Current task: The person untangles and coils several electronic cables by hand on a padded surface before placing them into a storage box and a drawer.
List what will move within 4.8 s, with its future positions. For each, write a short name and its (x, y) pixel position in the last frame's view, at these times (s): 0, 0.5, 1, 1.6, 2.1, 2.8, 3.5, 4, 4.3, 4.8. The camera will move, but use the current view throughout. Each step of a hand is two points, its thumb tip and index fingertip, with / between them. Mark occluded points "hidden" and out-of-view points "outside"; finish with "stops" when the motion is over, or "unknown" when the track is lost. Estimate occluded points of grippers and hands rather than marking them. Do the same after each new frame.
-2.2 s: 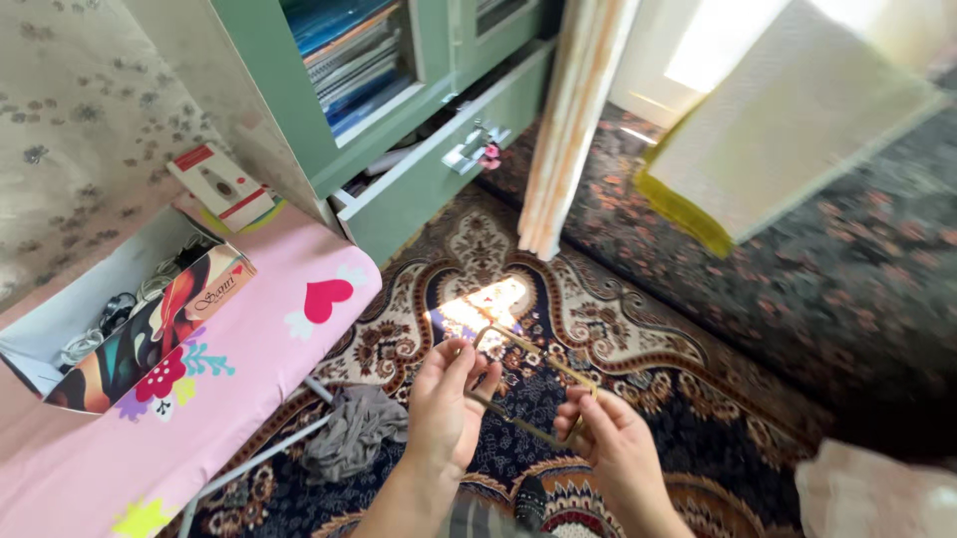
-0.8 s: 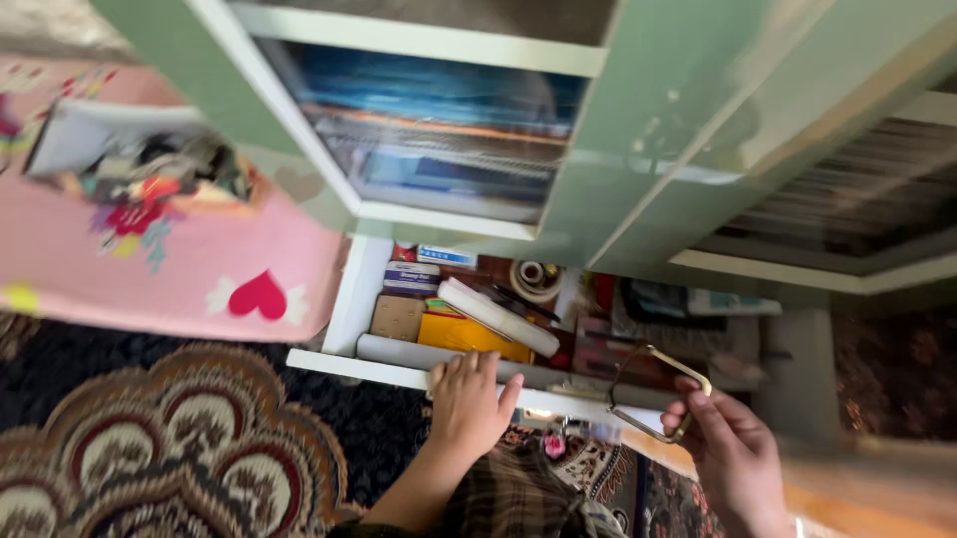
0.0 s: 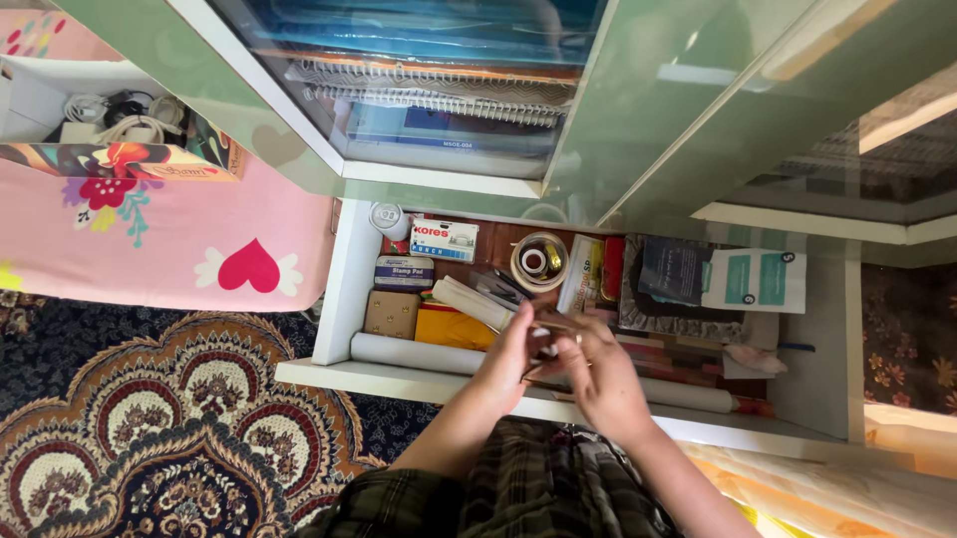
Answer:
gold metal clasp frame: (553, 356) (565, 322) (619, 334) stops
small white can-shaped container: (390, 223) (390, 223) (440, 274) (511, 347) (517, 357) (548, 346) (542, 348) (552, 349) (501, 359) (502, 368)
round silver can-top lid: (386, 215) (386, 215) (433, 270) (500, 347) (508, 358) (488, 335) (468, 355) (453, 371) hidden hidden
left hand: (525, 307)/(556, 307) (572, 328)/(582, 349) (412, 242)/(411, 219) (515, 378)/(506, 324) (526, 389)/(507, 341) (498, 319)/(502, 319) (549, 418)/(536, 381) (461, 345)/(511, 333) (488, 342)/(498, 307) (527, 354)/(526, 320)
right hand: (564, 337)/(553, 327) (566, 338)/(575, 301) (635, 345)/(653, 313) (502, 368)/(503, 311) (500, 374)/(504, 331) (524, 362)/(528, 324) (519, 359)/(525, 323) (536, 365)/(536, 325) (490, 385)/(511, 331) (497, 398)/(497, 366)

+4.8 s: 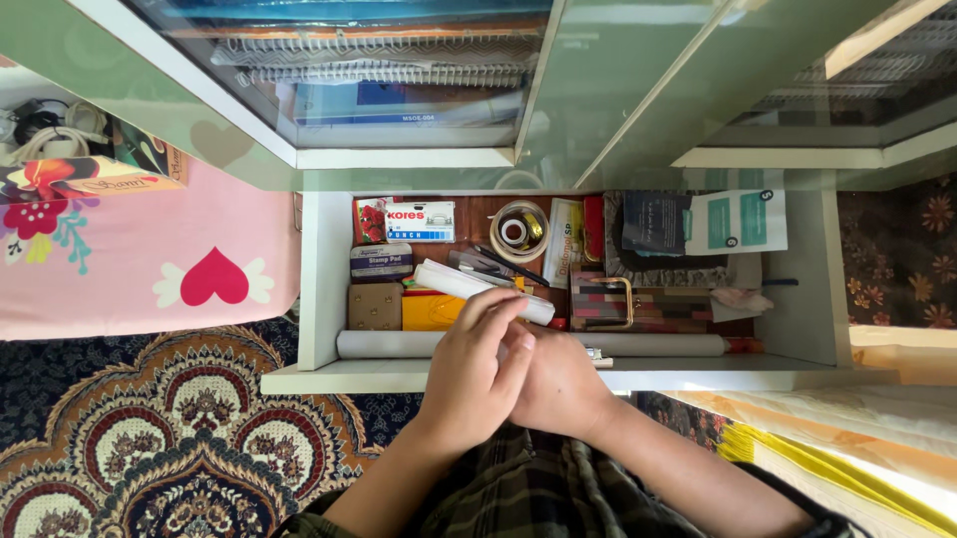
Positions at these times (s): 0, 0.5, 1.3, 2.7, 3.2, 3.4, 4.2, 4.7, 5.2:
green-fronted wooden drawer: (565, 287) (565, 287) (565, 287) (565, 287) (565, 287) (565, 287) (581, 288) (583, 284) (493, 320)
small white can-shaped container: (504, 357) (507, 369) (497, 282) (385, 211) (385, 211) (385, 211) (385, 211) hidden hidden
round silver can-top lid: hidden hidden (489, 273) (378, 202) (378, 202) (378, 202) (378, 202) hidden hidden
thin tan rubber band: hidden hidden hidden (376, 323) (397, 320) (417, 321) hidden hidden hidden
left hand: (527, 338)/(521, 302) (538, 369)/(527, 298) (337, 287)/(327, 272) (368, 318)/(366, 310) (356, 298)/(366, 306) (392, 304)/(399, 307) (466, 344)/(449, 346) (443, 294)/(430, 302) (364, 395)/(371, 382)
right hand: (499, 384)/(496, 352) (489, 392)/(487, 347) (468, 311)/(487, 277) (404, 313)/(400, 313) (453, 301)/(465, 314) (454, 316)/(459, 327) (518, 293)/(509, 307) (485, 346)/(472, 321) (378, 376)/(373, 384)

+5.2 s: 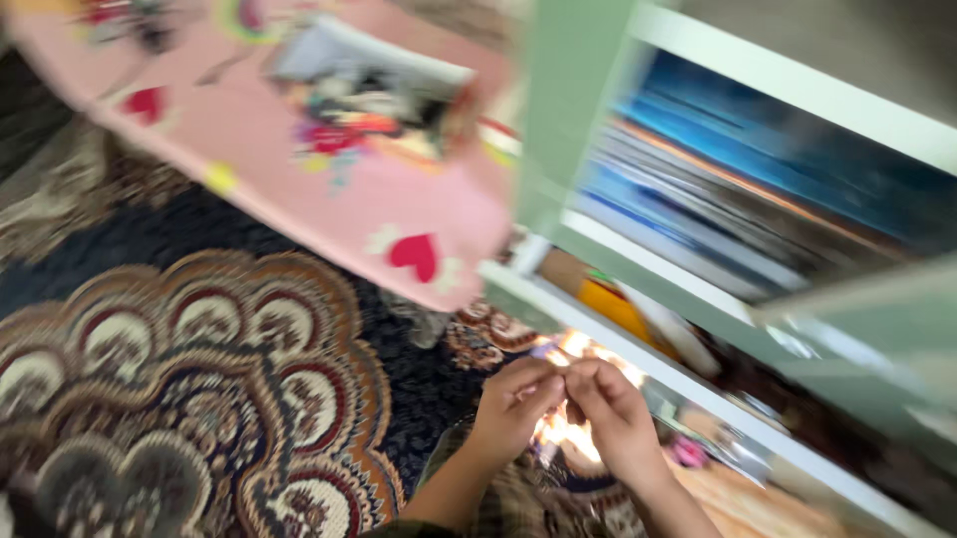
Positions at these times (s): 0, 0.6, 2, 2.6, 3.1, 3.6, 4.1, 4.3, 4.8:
thin tan rubber band: hidden (169, 297) outside stops
left hand: (557, 386)/(561, 380) (185, 292)/(197, 297) (81, 12)/(91, 28) outside outside outside outside outside outside
right hand: (575, 378)/(564, 382) (187, 316)/(188, 314) (249, 40)/(268, 39) outside outside outside outside outside outside

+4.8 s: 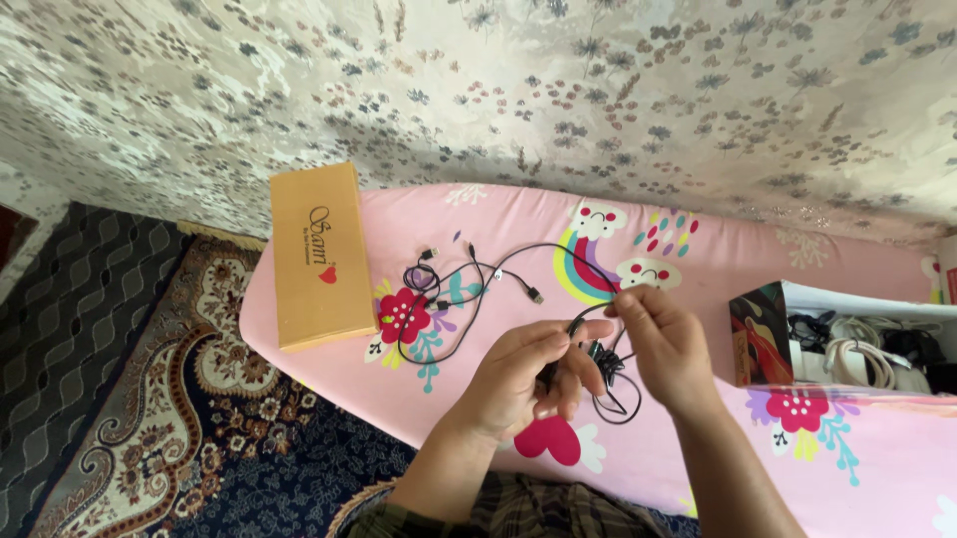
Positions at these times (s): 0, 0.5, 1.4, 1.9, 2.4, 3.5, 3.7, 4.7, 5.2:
black cable with green plug: (574, 329) (530, 341) (584, 364) (478, 373) (525, 362) (539, 406) (523, 414) (505, 367) (510, 365)
tangled black earphones: (607, 371) (609, 381) (613, 401) (664, 389) hidden hidden hidden (585, 463) (588, 411)
left hand: (556, 333)/(601, 335) (515, 312)/(552, 294) (552, 374)/(548, 382) (414, 363)/(449, 400) (494, 345)/(536, 358) (523, 404)/(553, 421) (497, 410)/(534, 433) (505, 375)/(500, 348) (510, 378)/(498, 373)
right hand: (625, 300)/(612, 309) (579, 360)/(566, 369) (664, 342)/(654, 352) (674, 323)/(681, 355) (587, 339)/(555, 329) (566, 389)/(564, 386) (563, 392)/(555, 392) (574, 388)/(542, 426) (596, 373)/(583, 380)

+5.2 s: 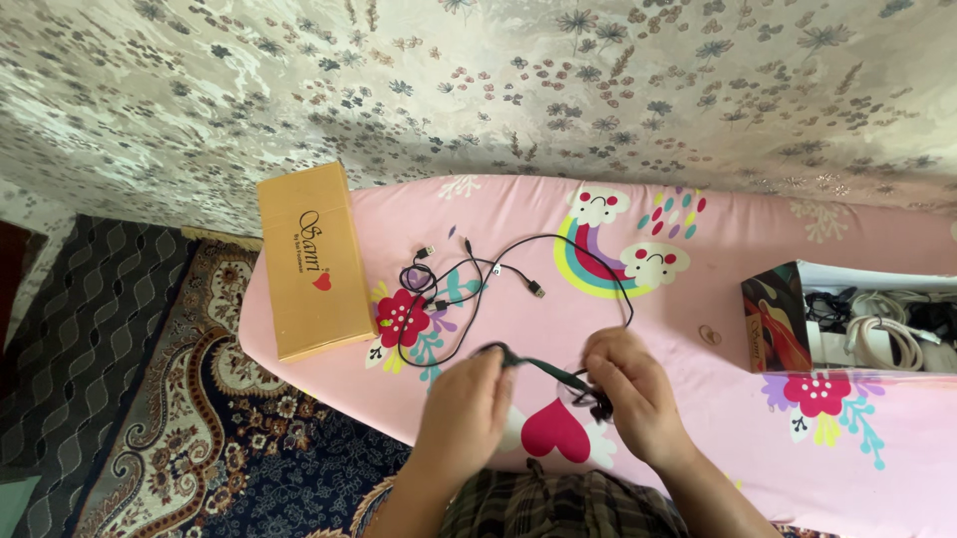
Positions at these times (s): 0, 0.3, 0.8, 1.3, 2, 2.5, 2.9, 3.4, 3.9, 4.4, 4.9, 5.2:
thin tan rubber band: (709, 335) (709, 335) (709, 335) (709, 335) (630, 348) (590, 355) (599, 349) (586, 336) hidden hidden hidden hidden
black cable with green plug: (511, 359) (498, 346) (528, 384) (543, 394) (537, 369) (567, 357) (576, 360) (578, 341) (548, 347) (562, 336) (594, 320) (613, 324)
tangled black earphones: (595, 400) (588, 346) (622, 348) stops
left hand: (511, 372)/(499, 367) (493, 351)/(499, 356) (515, 370)/(542, 372) (526, 369)/(542, 396) (526, 351)/(542, 367) (576, 339)/(571, 354) (569, 334)/(564, 351) (553, 319)/(568, 338) (526, 304)/(536, 330) (526, 297)/(543, 319) (568, 299)/(598, 310) (610, 354)/(612, 304)
right hand: (600, 363)/(588, 370) (570, 372)/(568, 326) (549, 395)/(542, 383) (554, 377)/(550, 357) (662, 343)/(665, 335) (597, 364)/(601, 348) (654, 340)/(648, 361) (593, 349)/(590, 338) (570, 376)/(571, 367) (602, 379)/(614, 360) (614, 339)/(623, 320) (616, 338)/(617, 320)

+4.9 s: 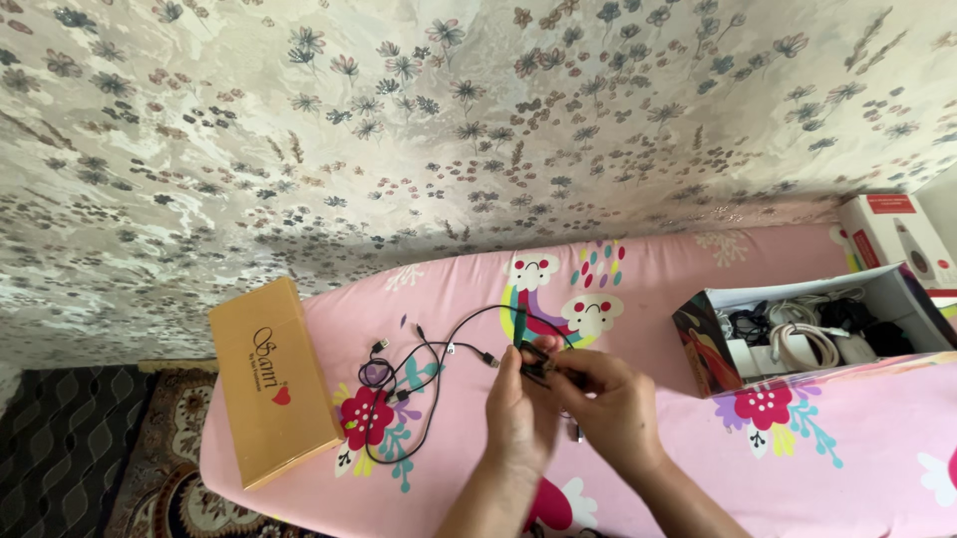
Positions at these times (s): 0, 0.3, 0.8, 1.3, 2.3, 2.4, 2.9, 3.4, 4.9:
black cable with green plug: (535, 363) (551, 364) (578, 350) (553, 314) (581, 379) (582, 383) (575, 394) (581, 392) (569, 373)
left hand: (508, 348)/(536, 353) (552, 393)/(544, 346) (548, 349)/(549, 341) (539, 323)/(528, 302) (572, 393)/(571, 369) (580, 399)/(574, 382) (575, 401)/(576, 406) (575, 393)/(583, 403) (568, 388)/(552, 377)
right hand: (557, 377)/(561, 357) (558, 376)/(556, 358) (572, 362)/(594, 329) (572, 434)/(574, 440) (593, 388)/(582, 358) (596, 381)/(586, 371) (582, 389)/(577, 376) (574, 412)/(585, 382) (585, 389)/(570, 346)

